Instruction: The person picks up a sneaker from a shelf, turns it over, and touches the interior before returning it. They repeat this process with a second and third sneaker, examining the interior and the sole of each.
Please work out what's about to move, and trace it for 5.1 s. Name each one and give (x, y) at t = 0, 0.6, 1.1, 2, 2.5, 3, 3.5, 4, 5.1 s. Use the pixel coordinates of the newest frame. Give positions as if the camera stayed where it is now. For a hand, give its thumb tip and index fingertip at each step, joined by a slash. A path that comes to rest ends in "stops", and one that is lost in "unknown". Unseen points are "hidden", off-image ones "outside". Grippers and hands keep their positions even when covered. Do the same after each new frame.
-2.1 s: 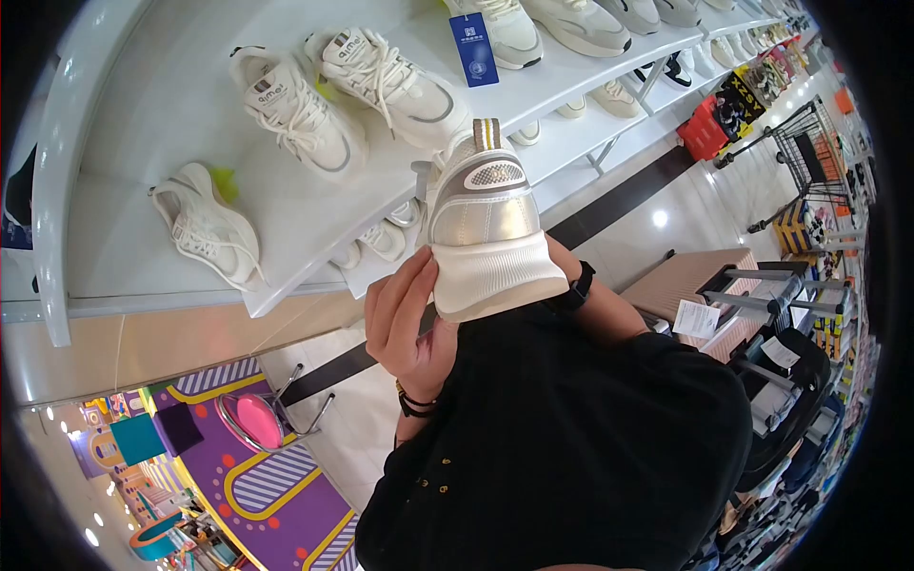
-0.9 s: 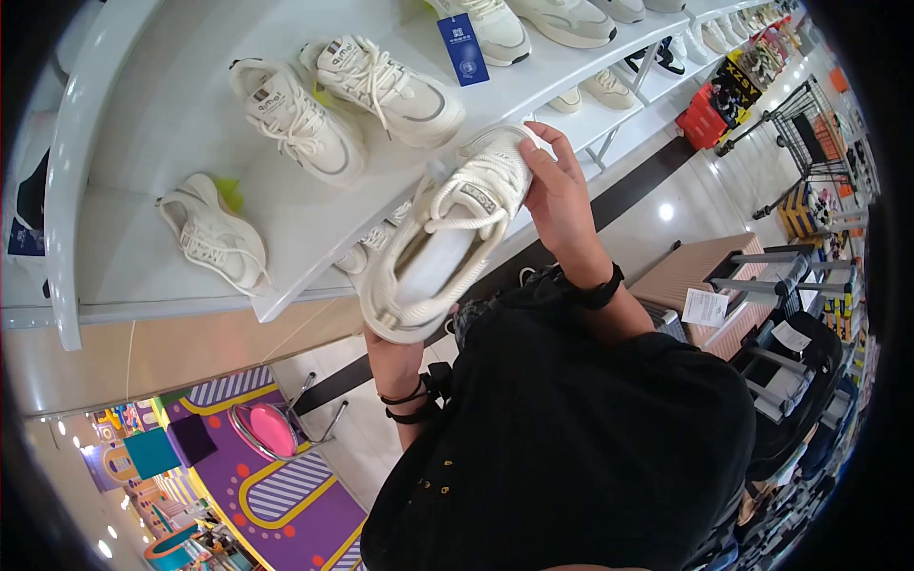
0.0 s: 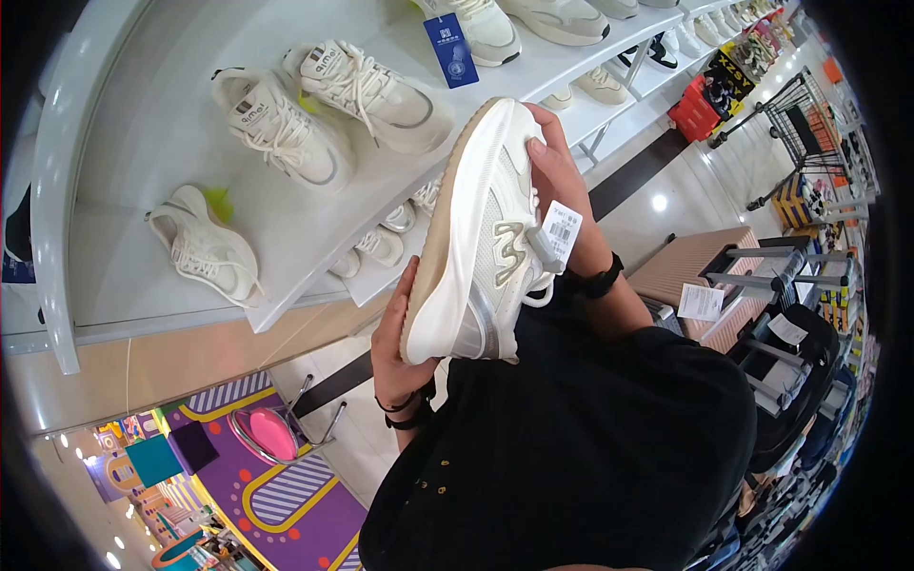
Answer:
white sneaker with silver heel and tan sole: (483, 236) (466, 216) (398, 213) (307, 284) (297, 318) (295, 319) (293, 324) (302, 332) (268, 299)
left hand: (456, 335)/(406, 287) (455, 341)/(371, 267) (309, 309)/(311, 267) (247, 357)/(256, 322) (247, 366)/(261, 340) (257, 369)/(276, 341) (259, 374)/(279, 344) (282, 387)/(309, 354) (290, 342)/(321, 320)
right hand: (534, 134)/(519, 108) (527, 90)/(517, 81) (478, 120)/(451, 119) (365, 193)/(355, 183) (339, 251)/(344, 226) (340, 267)/(348, 235) (329, 274)/(335, 250) (313, 260)/(320, 245) (233, 305)/(222, 226)

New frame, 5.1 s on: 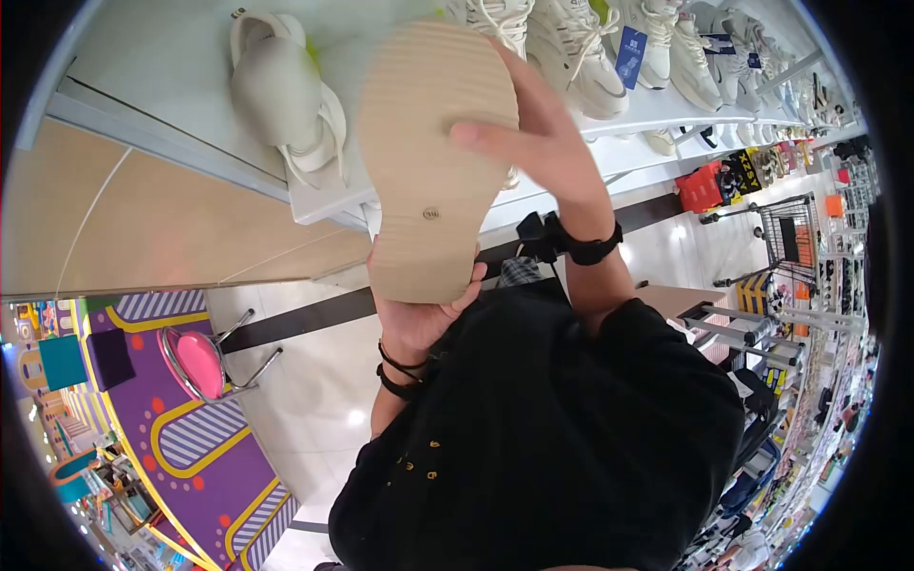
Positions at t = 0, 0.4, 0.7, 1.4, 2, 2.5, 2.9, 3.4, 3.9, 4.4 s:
white sneaker with silver heel and tan sole: (433, 164) (408, 154) (414, 155) (413, 158) (429, 160) (436, 159) (440, 162) (426, 163) (447, 174) (473, 191)
left hand: (377, 240)/(452, 222) (365, 238)/(432, 209) (362, 232)/(432, 204) (345, 244)/(423, 206) (356, 245)/(435, 209) (361, 244)/(438, 206) (363, 246)/(438, 208) (405, 270)/(387, 221) (449, 238)/(374, 225) (451, 290)/(412, 291)
right hand: (456, 135)/(458, 47) (422, 200)/(444, 66) (428, 180)/(453, 66) (436, 195)/(453, 72) (446, 195)/(471, 79) (460, 194)/(484, 80) (460, 193)/(481, 83) (482, 176)/(482, 87) (517, 138)/(472, 93) (546, 115)/(484, 111)

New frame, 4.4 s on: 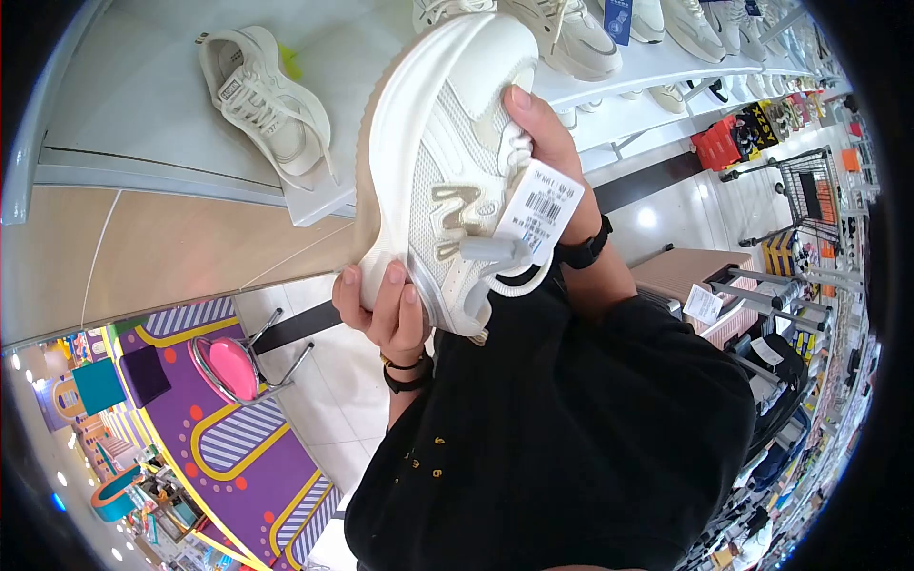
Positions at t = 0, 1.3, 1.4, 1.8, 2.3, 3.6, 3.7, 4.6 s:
white sneaker with silver heel and tan sole: (446, 178) (433, 195) (434, 197) (435, 200) (429, 194) (431, 190) (432, 190) (400, 201)
left hand: (443, 280)/(397, 287) (430, 275)/(383, 264) (448, 280)/(397, 271) (456, 285)/(400, 271) (428, 274)/(381, 246) (470, 284)/(385, 243) (469, 285)/(386, 244) (445, 311)/(379, 262)
right hand: (507, 85)/(447, 92) (461, 139)/(454, 90) (458, 137)/(451, 91) (452, 150)/(450, 92) (466, 137)/(449, 91) (448, 160)/(451, 77) (449, 158)/(451, 78) (430, 175)/(442, 78)

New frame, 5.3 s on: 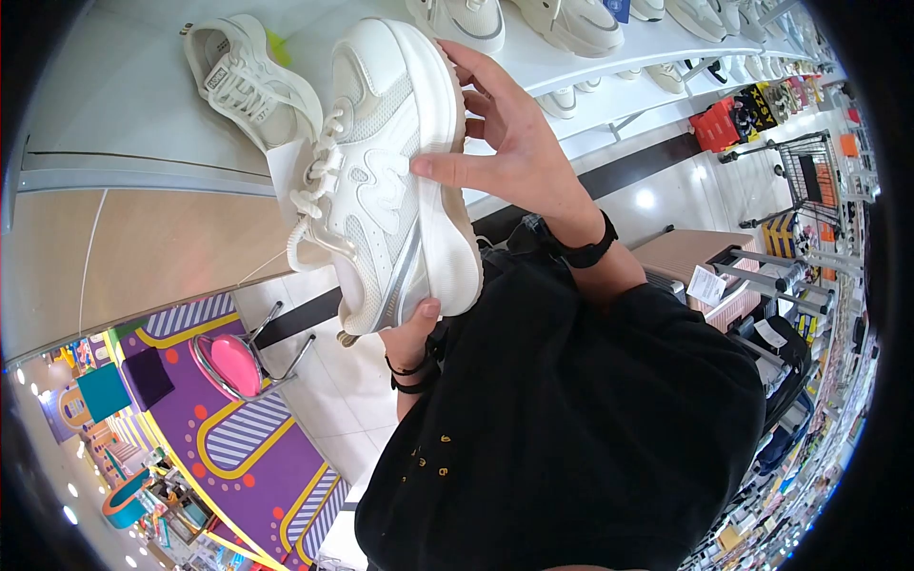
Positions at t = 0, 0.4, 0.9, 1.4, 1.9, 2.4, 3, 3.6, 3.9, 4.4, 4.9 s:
white sneaker with silver heel and tan sole: (396, 178) (403, 174) (402, 173) (386, 167) (385, 139) (379, 125) (381, 121) (394, 111) (401, 112) (422, 119) (440, 125)
left hand: (432, 298)/(358, 248) (440, 297)/(373, 242) (438, 294)/(379, 239) (450, 268)/(351, 239) (463, 226)/(343, 199) (454, 194)/(355, 167) (454, 182)/(365, 165) (454, 176)/(389, 154) (453, 180)/(394, 155) (465, 212)/(374, 178) (457, 277)/(390, 210)
right hand: (419, 174)/(431, 53) (423, 169)/(438, 49) (421, 164)/(440, 45) (419, 149)/(436, 47) (433, 137)/(423, 43) (410, 144)/(411, 59) (412, 129)/(401, 59) (451, 101)/(429, 68) (462, 100)/(442, 66) (487, 81)/(478, 51) (507, 101)/(510, 59)

